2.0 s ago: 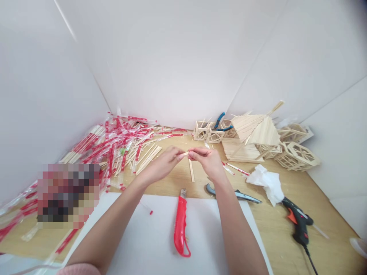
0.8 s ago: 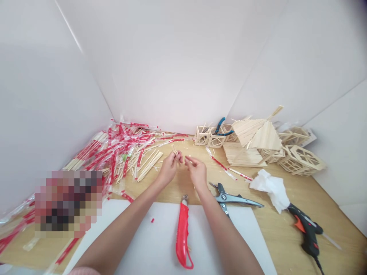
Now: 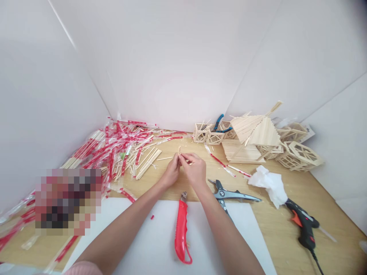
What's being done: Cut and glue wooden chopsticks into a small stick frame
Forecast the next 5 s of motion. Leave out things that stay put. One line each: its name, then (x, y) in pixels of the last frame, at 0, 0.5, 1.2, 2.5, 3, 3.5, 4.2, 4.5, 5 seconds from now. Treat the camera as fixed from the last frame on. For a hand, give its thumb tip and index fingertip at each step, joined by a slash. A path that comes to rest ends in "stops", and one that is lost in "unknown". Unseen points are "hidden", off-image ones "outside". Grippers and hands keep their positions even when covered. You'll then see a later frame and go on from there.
left hand: (183, 161)/(185, 159) (184, 162)/(185, 161) (180, 157)/(181, 160) (175, 154)/(177, 155) (152, 160)/(153, 159) (151, 157)/(151, 157) (136, 149)/(138, 148) (106, 144)/(102, 142) (110, 140)/(110, 141)
right hand: (182, 157)/(179, 154) (182, 158)/(179, 155) (203, 158)/(202, 159) (178, 165)/(178, 171) (182, 164)/(181, 172) stops

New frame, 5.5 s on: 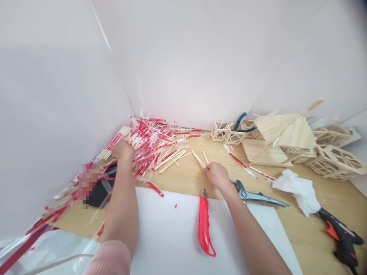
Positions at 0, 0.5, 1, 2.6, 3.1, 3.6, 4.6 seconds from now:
bunch of short cut wooden sticks: (199, 160) (199, 160) (199, 161) (208, 165) stops
full-length wooden chopstick pair: hidden (117, 128) hidden (259, 141) (205, 146) (193, 161) (186, 154)
red and clear chopstick wrapper: hidden (117, 126) hidden (152, 131) hidden hidden hidden
right hand: (206, 169)/(207, 173) (206, 168)/(208, 171) (208, 167)/(209, 169) (287, 140)/(272, 142) (217, 153)/(207, 148) (218, 168)/(218, 171) (208, 169)/(204, 168)

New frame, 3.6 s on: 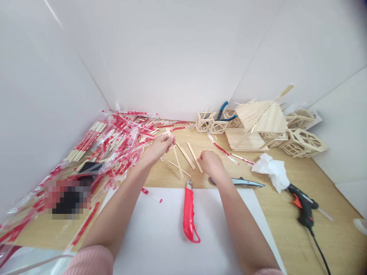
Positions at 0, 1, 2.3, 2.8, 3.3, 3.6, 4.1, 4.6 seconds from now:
bunch of short cut wooden sticks: (185, 157) (185, 157) (185, 157) (185, 157) (176, 155) (178, 148) (182, 168) (171, 172)
short flat chopstick piece: (195, 157) (191, 151) (189, 145) (187, 148) (188, 151) stops
full-length wooden chopstick pair: (175, 154) (167, 148) (176, 153) (159, 146) hidden hidden hidden hidden
left hand: (176, 137)/(174, 144) (168, 131)/(169, 136) (176, 137)/(178, 140) (158, 145)/(157, 146) (176, 150)/(177, 151) (175, 148)/(174, 151) (177, 161)/(176, 161) (171, 166)/(171, 167)
right hand: (201, 159)/(202, 161) (192, 161)/(189, 160) (192, 152)/(193, 154) (193, 159)/(192, 159) (190, 165)/(188, 166) (183, 171)/(183, 171) (199, 160)/(200, 164) (188, 167)/(190, 170)

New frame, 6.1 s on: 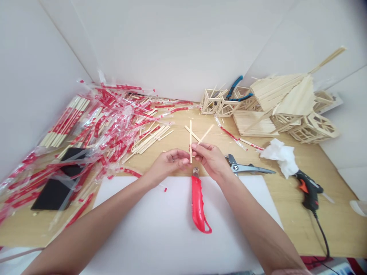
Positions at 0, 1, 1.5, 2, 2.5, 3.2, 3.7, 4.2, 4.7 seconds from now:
bunch of short cut wooden sticks: (191, 144) (192, 155) (190, 156) (185, 156) (189, 156) (191, 156) (191, 157) (186, 156) (187, 155)
left hand: (189, 160)/(189, 158) (175, 153)/(177, 154) stops
right hand: (193, 146)/(191, 147) (209, 140)/(206, 137) (190, 151)/(191, 150) (186, 155)/(186, 153) (202, 153)/(197, 154) (207, 157)/(204, 158) (208, 156)/(204, 157) (195, 157)/(196, 160) (200, 156)/(200, 159)

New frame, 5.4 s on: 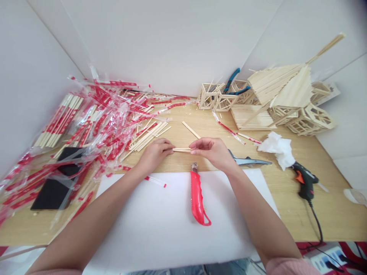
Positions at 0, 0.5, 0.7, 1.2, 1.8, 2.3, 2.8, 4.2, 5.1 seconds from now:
right hand: (191, 153)/(190, 148) (195, 146)/(188, 147) (195, 146)/(192, 143) (195, 152)/(193, 151) (195, 152)/(192, 150) (195, 152)/(193, 151) (199, 154)/(196, 151) (205, 152)/(203, 152) (204, 150)/(202, 150)

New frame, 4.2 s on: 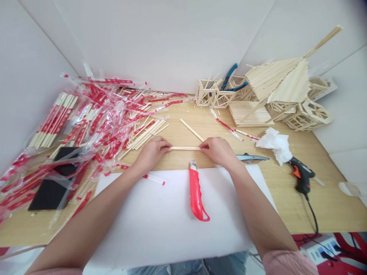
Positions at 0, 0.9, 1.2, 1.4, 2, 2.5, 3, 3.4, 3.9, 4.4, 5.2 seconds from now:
black hot glue gun: (302, 172) (302, 172) (302, 172) (302, 172) (302, 171) (342, 177) (287, 148) (210, 139) (214, 145) (209, 149) (206, 149)
crumpled white tissue: (276, 144) (276, 144) (276, 144) (276, 144) (276, 144) (289, 146) (286, 148) (283, 150) stops
left hand: (171, 148)/(173, 148) (172, 151)/(172, 151) (172, 151)/(172, 151) (172, 151)/(172, 151) (172, 151)/(172, 150) (172, 150)/(173, 149) (172, 149)/(173, 150) (174, 154)/(174, 155) stops
right hand: (203, 149)/(201, 149) (203, 147)/(200, 148) (205, 145)/(202, 144) (246, 134)/(241, 132) (289, 179)/(299, 186) (313, 183)/(320, 184) (268, 155)/(270, 158) (202, 147)/(201, 147) (205, 154)/(206, 156) (207, 160)/(208, 152) (207, 156)/(205, 152)

